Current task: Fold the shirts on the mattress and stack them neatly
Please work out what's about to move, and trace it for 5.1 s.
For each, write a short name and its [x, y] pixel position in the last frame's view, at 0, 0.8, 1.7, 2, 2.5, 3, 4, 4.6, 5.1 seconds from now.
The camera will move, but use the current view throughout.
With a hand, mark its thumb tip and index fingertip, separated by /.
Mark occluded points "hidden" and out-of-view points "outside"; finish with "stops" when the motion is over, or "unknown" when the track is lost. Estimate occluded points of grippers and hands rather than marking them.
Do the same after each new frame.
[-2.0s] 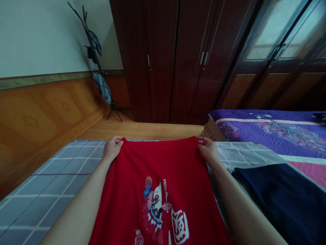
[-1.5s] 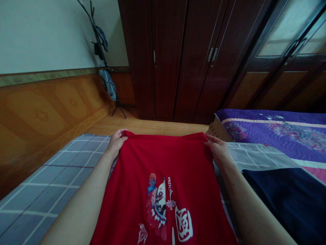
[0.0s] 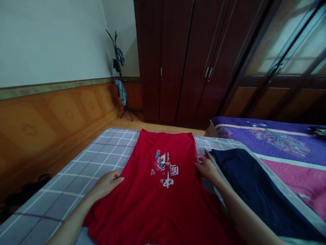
red printed T-shirt: [164, 182] [163, 188] [159, 189] [159, 188] [161, 187] [159, 181] [158, 184] [159, 181] [160, 180]
left hand: [124, 177]/[120, 181] [100, 190]/[96, 191] outside outside outside outside [185, 211]/[183, 216] [193, 233]/[204, 232] [181, 213]/[181, 220]
right hand: [197, 163]/[197, 161] [226, 206]/[228, 207] outside outside/[241, 234] outside/[254, 243] [204, 235]/[195, 214] [208, 193]/[205, 191] [204, 185]/[203, 189] [203, 186]/[202, 189]

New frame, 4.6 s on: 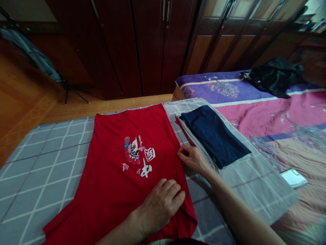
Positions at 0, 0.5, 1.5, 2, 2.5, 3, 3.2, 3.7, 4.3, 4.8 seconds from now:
red printed T-shirt: [133, 171] [134, 170] [135, 172] [135, 173] [132, 170] [130, 172] [125, 176] [132, 168] [136, 163] [139, 160]
left hand: [176, 201]/[185, 194] [163, 191]/[164, 198] [188, 226]/[189, 220] [155, 218]/[158, 206] outside outside outside [111, 231]/[110, 206] outside/[96, 244] [77, 197]/[85, 194]
right hand: [179, 153]/[179, 156] [179, 154]/[177, 156] [178, 155]/[177, 151] [164, 176]/[159, 159] [122, 208]/[105, 198] [50, 220]/[48, 221] [60, 202]/[56, 205] [86, 183]/[90, 182] [93, 180]/[95, 179] [93, 183]/[97, 184]

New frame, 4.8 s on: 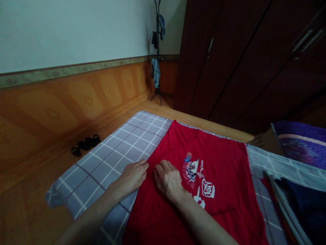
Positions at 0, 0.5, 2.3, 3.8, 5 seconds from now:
red printed T-shirt: [199, 187] [198, 183] [193, 180] [189, 174] [190, 172]
left hand: [145, 171]/[148, 173] [170, 132]/[169, 131] [174, 122]/[176, 120] [175, 121]/[172, 122] [183, 131]/[185, 127]

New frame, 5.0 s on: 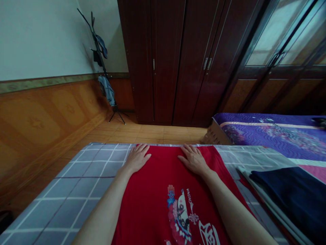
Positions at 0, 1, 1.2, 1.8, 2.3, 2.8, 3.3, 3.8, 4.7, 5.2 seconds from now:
red printed T-shirt: [177, 214] [182, 225] [183, 231] outside outside outside outside outside outside outside
left hand: [152, 155]/[153, 148] [169, 169]/[168, 153] [158, 171]/[155, 156] outside/[149, 214] outside unknown
right hand: [177, 158]/[178, 149] [181, 154]/[187, 145] [181, 154]/[187, 145] [181, 156]/[187, 146] outside/[193, 202] unknown

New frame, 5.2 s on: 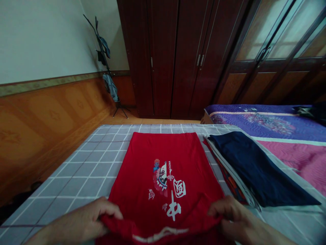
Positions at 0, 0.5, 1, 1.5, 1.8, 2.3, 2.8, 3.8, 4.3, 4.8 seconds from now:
red printed T-shirt: [166, 191] [168, 158] [167, 158] [166, 158] [165, 156] [166, 156] [173, 155] [168, 157] stops
left hand: [114, 226]/[120, 231] [146, 138]/[145, 137] [142, 139]/[142, 136] [139, 139]/[141, 136] [152, 139]/[153, 133] [169, 155]/[168, 144] [149, 173]/[153, 163] [137, 186]/[147, 185] [164, 206]/[172, 187] [157, 192]/[158, 191]
right hand: [217, 220]/[207, 223] [188, 138]/[190, 141] [187, 137]/[185, 137] [186, 134]/[187, 136] [174, 149]/[175, 140] [178, 173]/[178, 158] [191, 183]/[183, 174] [208, 177]/[205, 184] [186, 199]/[172, 194] [197, 181]/[200, 188]

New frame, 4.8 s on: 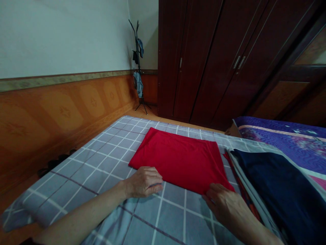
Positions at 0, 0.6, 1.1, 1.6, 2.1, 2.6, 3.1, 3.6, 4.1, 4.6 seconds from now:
left hand: [163, 188]/[163, 188] [152, 173]/[150, 174] [146, 160]/[146, 154] [153, 155]/[153, 147] [157, 138]/[152, 135] [158, 133]/[155, 128] [170, 140]/[167, 133] [223, 161]/[221, 153] [231, 162]/[228, 150] [217, 156]/[213, 143]
right hand: [208, 194]/[209, 202] [206, 192]/[210, 197] [204, 183]/[205, 173] [203, 184]/[205, 170] [203, 184]/[205, 170] [204, 184]/[205, 170] [204, 184]/[208, 169] [201, 187]/[202, 172] [202, 187]/[204, 172] [202, 187]/[204, 171]

